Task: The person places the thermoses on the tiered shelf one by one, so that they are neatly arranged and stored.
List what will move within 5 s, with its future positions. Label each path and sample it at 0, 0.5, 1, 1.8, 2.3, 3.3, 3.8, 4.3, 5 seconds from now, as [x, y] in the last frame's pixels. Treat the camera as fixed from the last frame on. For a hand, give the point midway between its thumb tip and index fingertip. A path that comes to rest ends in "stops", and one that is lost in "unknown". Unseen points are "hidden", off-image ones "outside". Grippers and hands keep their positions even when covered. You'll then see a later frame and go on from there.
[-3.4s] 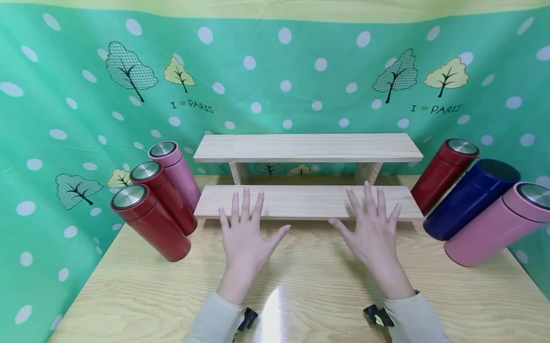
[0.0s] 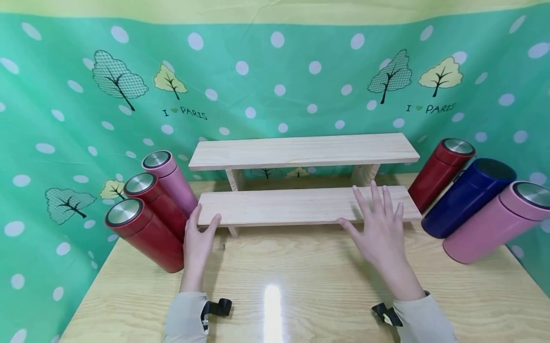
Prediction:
pink thermos: [498, 222] [498, 222] [498, 222] [498, 222] [498, 222] [498, 222] [498, 222] [495, 225] [491, 231]
right hand: [344, 204] [340, 206] [349, 201] [418, 223] [486, 237] [521, 231] [507, 224] [505, 223] [505, 230]

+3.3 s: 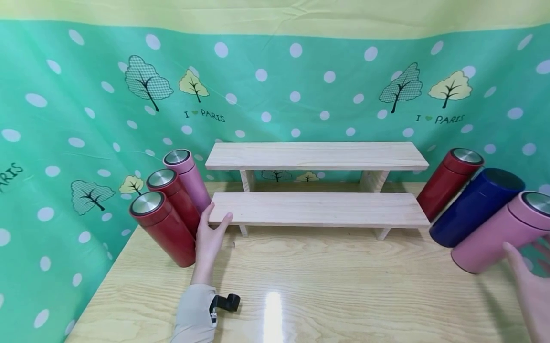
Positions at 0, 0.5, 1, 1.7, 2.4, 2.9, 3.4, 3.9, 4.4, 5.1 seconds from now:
pink thermos: [505, 232] [505, 232] [503, 230] [499, 235] [489, 228] [467, 216] [437, 201] [414, 187] [400, 167] [391, 143]
right hand: [530, 238] [516, 232] [514, 231] [513, 237] [502, 227] [480, 212] [449, 196] [425, 176] [411, 154] [400, 124]

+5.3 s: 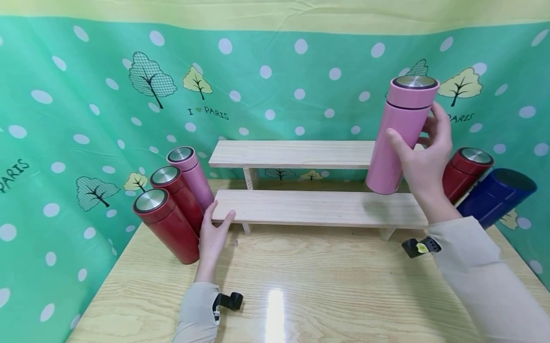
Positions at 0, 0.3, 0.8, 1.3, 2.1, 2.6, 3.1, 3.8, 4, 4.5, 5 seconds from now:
pink thermos: [400, 133] [404, 123] [401, 107] [393, 104] stops
right hand: [409, 111] [411, 99] [411, 82] [403, 81] [397, 82] [410, 111] [439, 146] [478, 204] [487, 213] [509, 228] [506, 229]

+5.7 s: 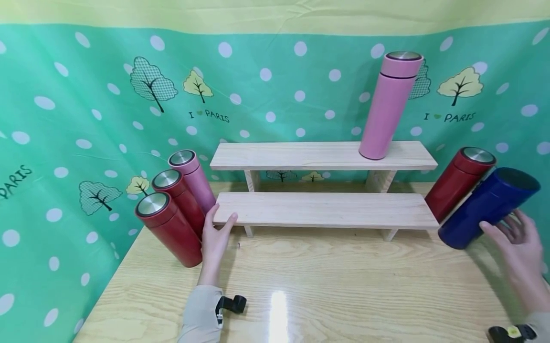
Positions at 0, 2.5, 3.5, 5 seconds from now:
dark blue thermos: [488, 208] [491, 202] [423, 179] [375, 134]
right hand: [501, 218] [504, 200] [431, 176] [380, 125]

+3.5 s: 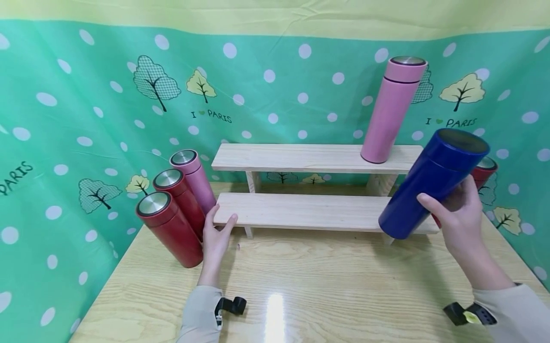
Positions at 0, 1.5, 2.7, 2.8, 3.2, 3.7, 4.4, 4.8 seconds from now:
dark blue thermos: [432, 183] [381, 137] [350, 112] [348, 112] [345, 109] [340, 109] stops
right hand: [434, 180] [384, 128] [352, 100] [350, 100] [346, 97] [340, 98] [339, 99] [349, 107]

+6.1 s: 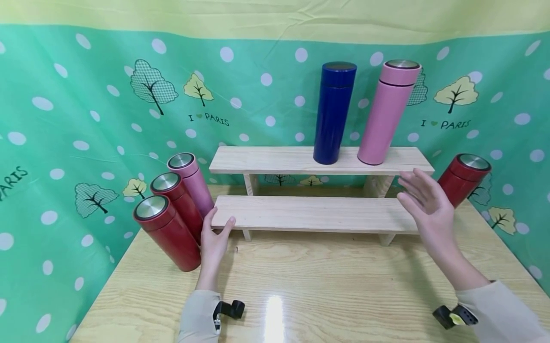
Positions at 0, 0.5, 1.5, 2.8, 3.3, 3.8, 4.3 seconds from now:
right hand: [407, 183] [431, 202] [469, 207] [460, 189] stops

